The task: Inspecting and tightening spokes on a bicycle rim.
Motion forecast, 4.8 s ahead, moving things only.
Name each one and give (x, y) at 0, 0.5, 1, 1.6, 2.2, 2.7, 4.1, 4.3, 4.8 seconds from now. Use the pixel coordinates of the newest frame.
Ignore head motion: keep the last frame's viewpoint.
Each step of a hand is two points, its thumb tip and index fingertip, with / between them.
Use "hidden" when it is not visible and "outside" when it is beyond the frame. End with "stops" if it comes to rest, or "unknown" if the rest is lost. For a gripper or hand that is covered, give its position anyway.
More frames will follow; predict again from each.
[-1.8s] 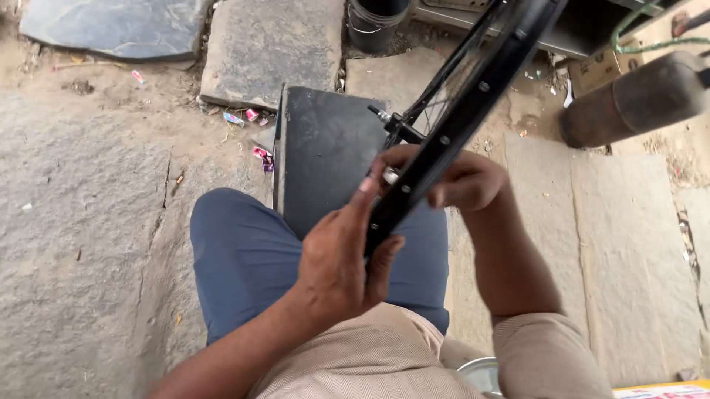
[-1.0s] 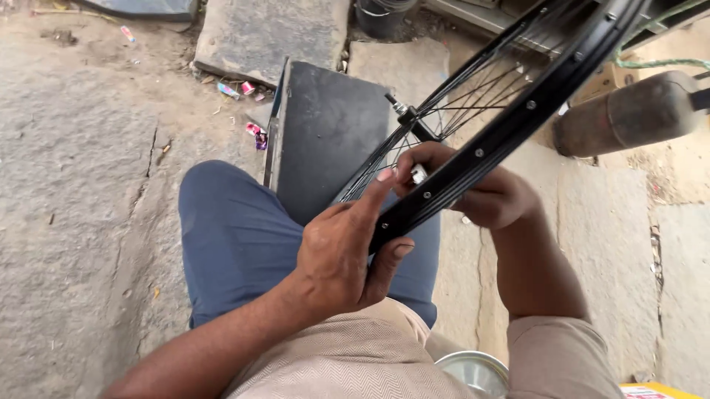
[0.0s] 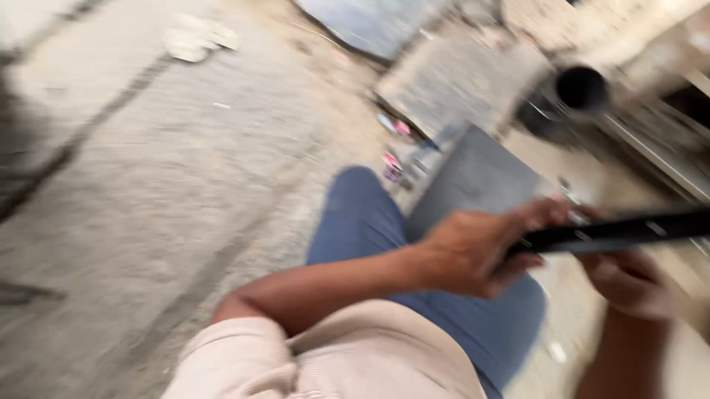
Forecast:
black spoked bicycle wheel: (588, 231) (574, 243) (594, 246) (589, 255) (598, 258) (570, 240) (596, 268) (606, 272) (641, 238)
small metal spoke wrench: (578, 217) (595, 232) (630, 234) (596, 255) (645, 259) (600, 183) (584, 256) (594, 260) (630, 284)
left hand: (540, 273)/(552, 201) (580, 302)/(593, 258) (585, 311)/(628, 287) (579, 314)/(617, 293) (610, 334)/(655, 312) (558, 271)/(584, 253) (533, 304)/(578, 294) (527, 290)/(573, 285) (582, 323)/(607, 253)
right hand: (583, 270)/(574, 220) (576, 236)/(604, 209) (635, 262)/(643, 215) (612, 275)/(620, 236) (649, 256)/(639, 240) (623, 180)/(616, 172) (581, 290)/(551, 261) (585, 288)/(572, 253) (604, 302)/(597, 287)

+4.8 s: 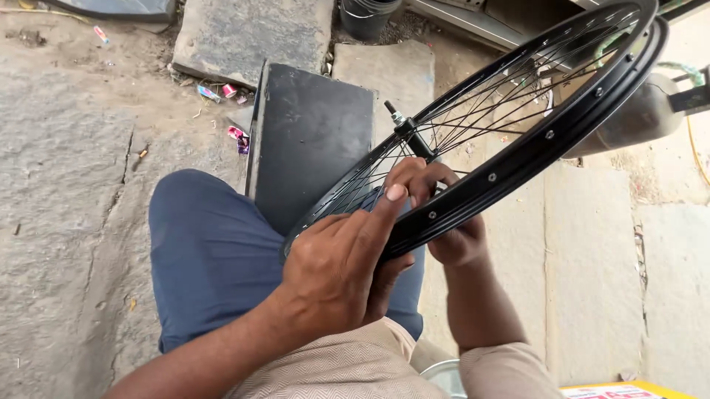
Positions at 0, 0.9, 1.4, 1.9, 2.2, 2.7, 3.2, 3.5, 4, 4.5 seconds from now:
black spoked bicycle wheel: (419, 146) (418, 147) (426, 151) (405, 172) (396, 170) (394, 164) (383, 168) (381, 159) (390, 154) (387, 132)
small metal spoke wrench: (439, 188) (438, 172) (491, 176) (414, 171) (415, 158) (424, 150) (432, 141) (441, 145) (419, 154) (396, 155)
left hand: (411, 255)/(392, 183) (402, 246)/(398, 160) (387, 237)/(408, 163) (396, 245)/(418, 196) (399, 238)/(418, 186) (403, 221)/(416, 175) (411, 234)/(417, 191) (422, 242)/(433, 189) (398, 240)/(409, 192) (396, 237)/(395, 187)
right hand: (424, 220)/(418, 204) (439, 190)/(462, 154) (468, 176)/(503, 150) (466, 174)/(426, 155) (455, 158)/(438, 143) (413, 167)/(419, 133) (423, 161)/(422, 138) (436, 153)/(467, 132) (408, 146)/(442, 135) (394, 161)/(425, 146)

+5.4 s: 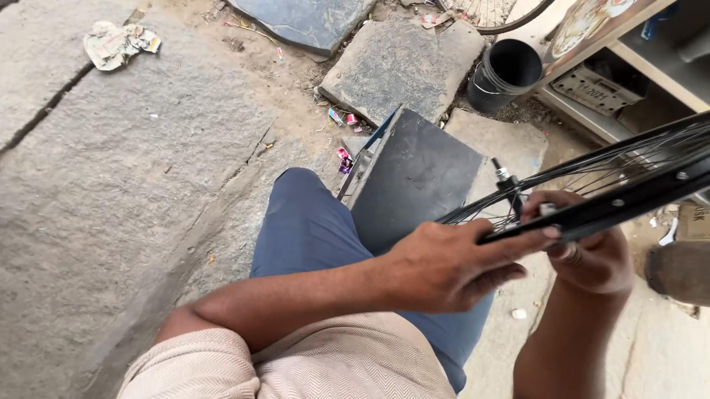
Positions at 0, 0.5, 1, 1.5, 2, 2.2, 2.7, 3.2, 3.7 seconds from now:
black spoked bicycle wheel: (519, 204) (501, 204) (489, 210) (479, 206) (481, 192) (477, 194) (496, 195) (492, 214) (492, 203)
small metal spoke wrench: (548, 209) (553, 192) (554, 207) (563, 184) (576, 176) (582, 172) (596, 164) hidden hidden
left hand: (522, 283)/(552, 234) (531, 285)/(571, 233) (532, 284)/(561, 233) (542, 268)/(563, 221) (528, 244)/(551, 187) (529, 253)/(546, 199) (568, 254)/(596, 190) (513, 259)/(545, 221) (552, 266)/(588, 222)
right hand: (549, 246)/(543, 214) (592, 229)/(581, 192) (572, 218)/(568, 195) (534, 207)/(533, 185) (552, 165)/(548, 153) (533, 165)/(543, 158) (564, 167)/(558, 148) (558, 215)/(547, 193) (558, 219)/(557, 183)

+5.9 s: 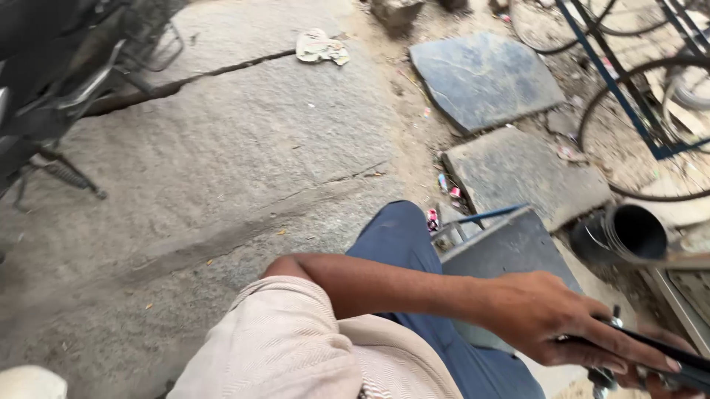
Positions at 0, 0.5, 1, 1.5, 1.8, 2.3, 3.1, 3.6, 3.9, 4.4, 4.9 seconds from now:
black spoked bicycle wheel: (616, 338) (615, 320) (622, 327) (696, 347) (701, 343) (698, 338) (700, 323) (631, 305) (642, 309) (645, 315) (615, 327)
small metal spoke wrench: hidden hidden hidden (657, 391) (658, 386) (681, 395) (585, 391) hidden hidden hidden hidden
left hand: (608, 372)/(663, 358) (588, 345)/(620, 339) (603, 395)/(656, 371) outside/(642, 362) outside/(647, 354) outside/(663, 353) (635, 347)/(675, 294) (637, 322)/(661, 270) (632, 365)/outside (614, 342)/outside (587, 288)/(640, 292)

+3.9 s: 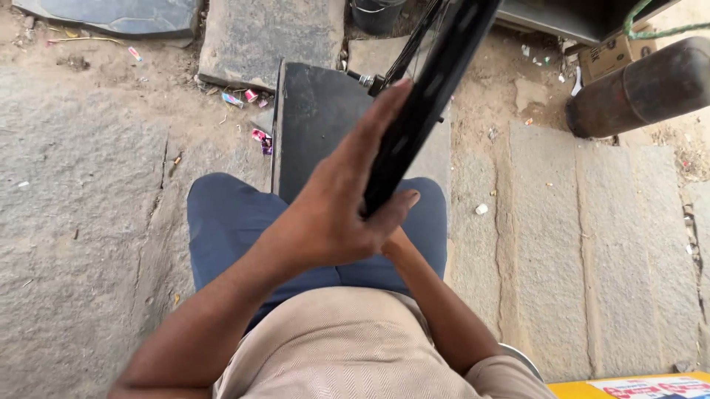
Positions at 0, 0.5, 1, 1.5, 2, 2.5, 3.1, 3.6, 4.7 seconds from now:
black spoked bicycle wheel: (397, 96) (411, 85) (412, 107) (397, 121) (396, 85) (365, 85) (371, 80) (371, 77) (385, 70)
left hand: (409, 188)/(390, 80) (391, 173)/(391, 73) (334, 152)/(367, 106) (351, 60)/(364, 56) (357, 2)/(371, 3) (306, 31)/(315, 31) (314, 19)/(323, 21) (318, 19)/(326, 21) (321, 15)/(332, 17)
right hand: (353, 189)/(352, 165) (349, 183)/(339, 181) (412, 142)/(454, 101) (383, 158)/(430, 125) (444, 63)/(420, 96) (401, 81)/(403, 93) (408, 69)/(408, 87) (408, 62)/(405, 82) (563, 11)/(543, 38)

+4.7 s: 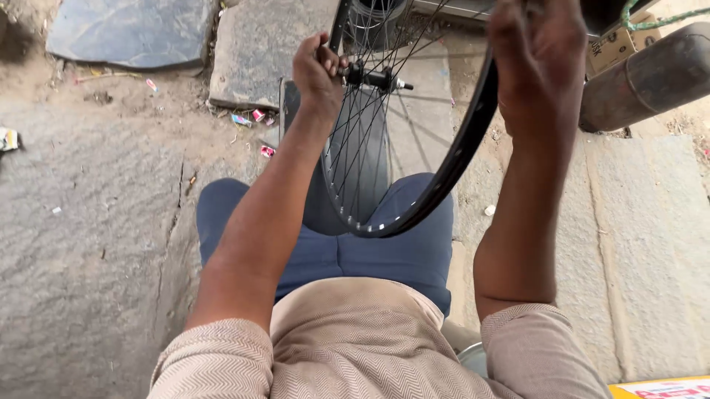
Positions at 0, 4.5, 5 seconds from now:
black spoked bicycle wheel: (373, 79) hidden outside
left hand: (315, 35)/(325, 36) outside outside

